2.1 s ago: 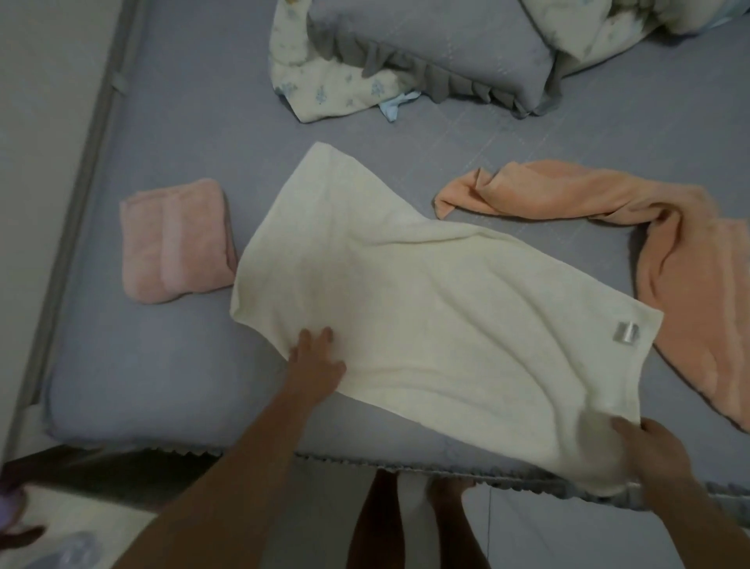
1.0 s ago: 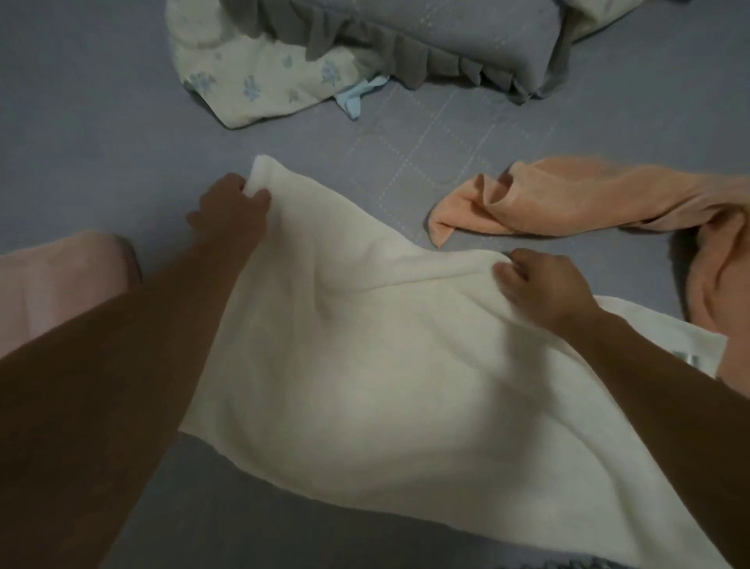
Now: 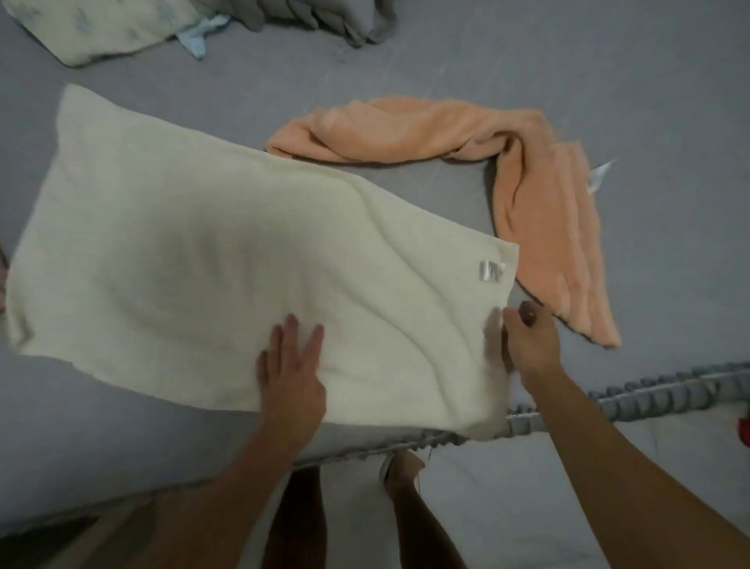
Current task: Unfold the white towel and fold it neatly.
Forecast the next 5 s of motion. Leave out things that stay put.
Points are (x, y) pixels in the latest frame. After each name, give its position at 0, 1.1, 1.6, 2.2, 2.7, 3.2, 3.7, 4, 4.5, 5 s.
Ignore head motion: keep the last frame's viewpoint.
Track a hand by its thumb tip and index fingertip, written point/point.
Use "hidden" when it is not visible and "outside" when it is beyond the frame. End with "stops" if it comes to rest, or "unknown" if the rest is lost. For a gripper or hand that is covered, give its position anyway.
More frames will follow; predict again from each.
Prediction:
white towel: (270, 282) (303, 316) (190, 300) (209, 286) (204, 287) (174, 275) (176, 277) (183, 281) (262, 324) (211, 326)
left hand: (314, 386)/(315, 329) (444, 476)/(454, 485) (306, 292)/(259, 331) (339, 342)/(279, 332) (153, 373)/(159, 376) (21, 371)/(16, 372) (43, 368)/(63, 385) (150, 387)/(148, 381) (285, 475)/(287, 468) (175, 503)/(163, 482)
right hand: (507, 311)/(512, 325) (476, 252)/(471, 248) (203, 213)/(207, 202) (220, 190)/(231, 165) (202, 166)/(203, 169) (119, 133)/(130, 114) (217, 158)/(248, 161) (270, 190)/(285, 180) (380, 246)/(391, 240) (320, 203)/(314, 193)

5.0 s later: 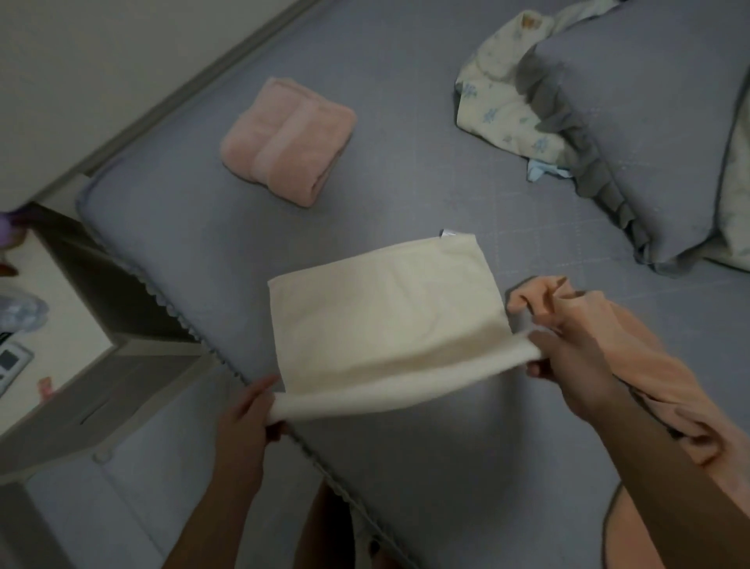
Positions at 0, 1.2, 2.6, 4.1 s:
white towel: (393, 328) (378, 306) (360, 324) (382, 301)
left hand: (266, 397)/(275, 378) (344, 278)/(342, 271) (314, 313)/(314, 308) (325, 287)/(319, 298)
right hand: (530, 333)/(530, 322) (474, 288)/(496, 308) (381, 345)/(403, 355) (369, 355)/(368, 358)

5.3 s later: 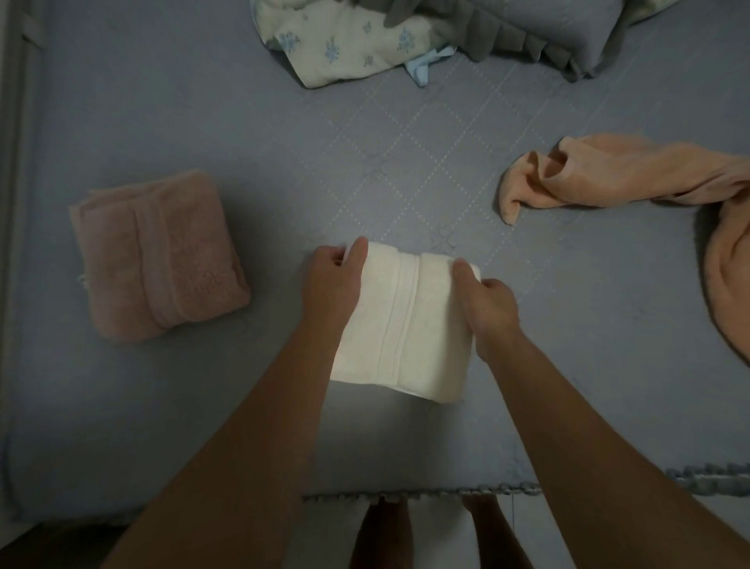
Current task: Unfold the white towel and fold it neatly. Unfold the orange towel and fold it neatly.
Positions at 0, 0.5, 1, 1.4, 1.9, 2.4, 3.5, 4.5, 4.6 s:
white towel: (404, 323) (397, 326) (403, 325) (413, 335) (181, 235) (182, 246) (132, 252) stops
orange towel: (697, 182) (697, 182) (697, 182) (697, 182) (697, 182) (697, 182) (697, 182) outside (749, 253)
left hand: (360, 244)/(353, 267) (336, 240)/(336, 255) (358, 279)/(336, 274) (344, 299)/(354, 322) (9, 229)/(44, 231) (63, 239)/(70, 254) (614, 304)/(601, 270) (616, 211)/(631, 220) (603, 163)/(578, 173)
right hand: (459, 261)/(466, 286) (465, 265)/(466, 272) (453, 304)/(467, 301) (457, 331)/(456, 327) (191, 233)/(206, 235) (186, 254)/(218, 271) (690, 302)/(677, 288) outside outside

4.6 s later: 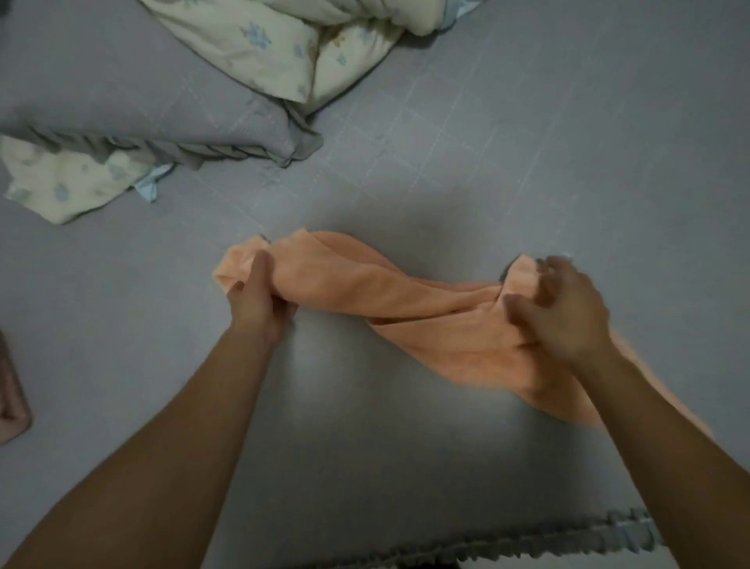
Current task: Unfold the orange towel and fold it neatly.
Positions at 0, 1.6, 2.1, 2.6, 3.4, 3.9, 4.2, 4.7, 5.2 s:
orange towel: (434, 317) (338, 320) (328, 330) (310, 341) (268, 317) (265, 313) (266, 318) (291, 331) (296, 314)
left hand: (277, 256)/(280, 261) outside/(133, 568) (93, 553)/(81, 546) (82, 566)/(66, 568) outside/(20, 468) (116, 506)/(107, 453) (160, 475)/(143, 425) (136, 488)/(139, 456) (110, 490)/(81, 477)
right hand: (511, 301)/(541, 266) (156, 514)/(230, 481) (232, 537)/(249, 516) (275, 479)/(284, 464) (247, 452)/(243, 464) (193, 406)/(198, 399) (256, 309)/(267, 302) (299, 294)/(290, 302) (172, 532)/(180, 513)

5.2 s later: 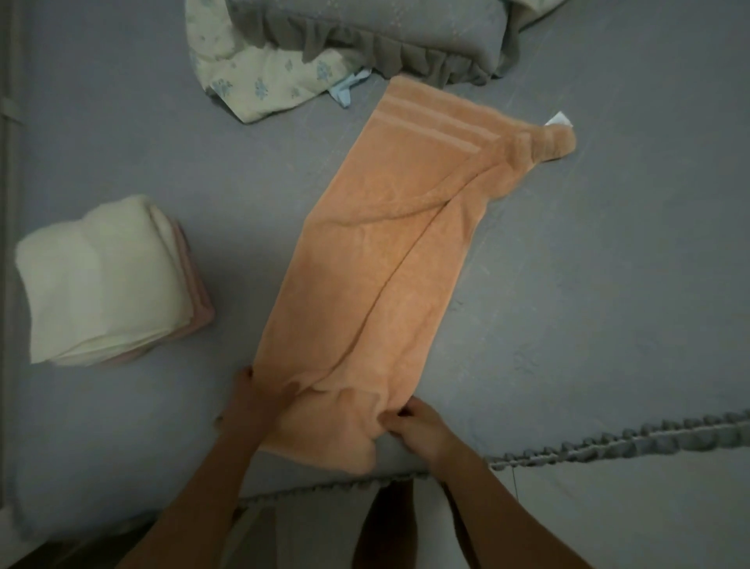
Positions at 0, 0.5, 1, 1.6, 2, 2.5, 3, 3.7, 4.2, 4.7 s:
orange towel: (375, 270) (401, 317) (418, 378) (437, 326) (438, 278) (439, 275) (454, 226) (445, 233) (442, 238) (442, 240)
left hand: (299, 383)/(254, 375) (308, 451)/(304, 456) outside/(312, 552) (316, 357)/(327, 350) (351, 276)/(336, 265) (361, 229)/(349, 212) (353, 123)/(348, 124) (365, 131)/(361, 140) (350, 256)/(333, 256) (338, 325)/(332, 336)
right hand: (378, 418)/(379, 404) (492, 443)/(494, 450) (480, 564)/(486, 545) (560, 371)/(557, 377) (530, 293)/(528, 304) (544, 259)/(542, 270) (589, 140)/(591, 150) (562, 171)/(561, 178) (528, 273)/(541, 275) (501, 348)/(509, 357)

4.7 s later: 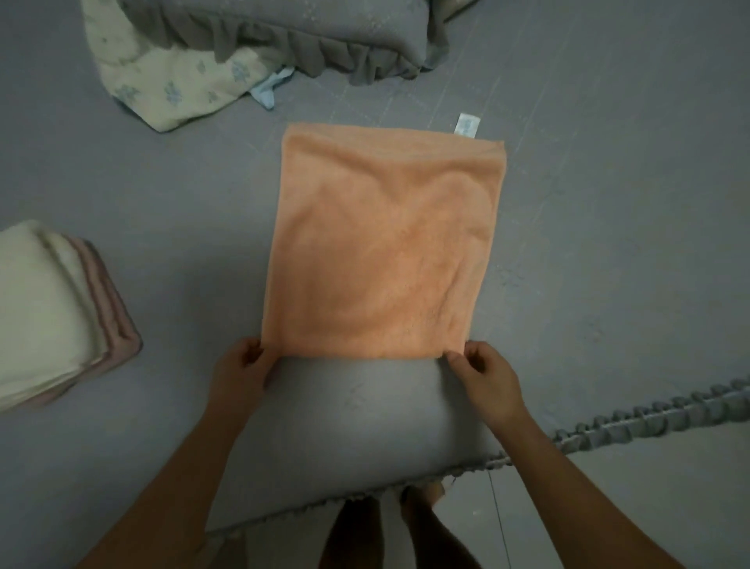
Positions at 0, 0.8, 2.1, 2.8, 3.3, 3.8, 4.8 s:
orange towel: (381, 244) (404, 345) (394, 324) (398, 327) (403, 334) (419, 389) (401, 330)
left hand: (278, 344)/(274, 355) (305, 431)/(306, 440) (373, 286)/(368, 249) (365, 421)/(355, 382) (370, 477)/(369, 428) (346, 540)/(336, 513) (286, 290)/(283, 297)
right hand: (450, 352)/(458, 361) (518, 381)/(522, 370) (381, 281)/(381, 238) (454, 394)/(461, 347) (507, 437)/(498, 406) (545, 479)/(531, 464) (494, 253)/(487, 252)

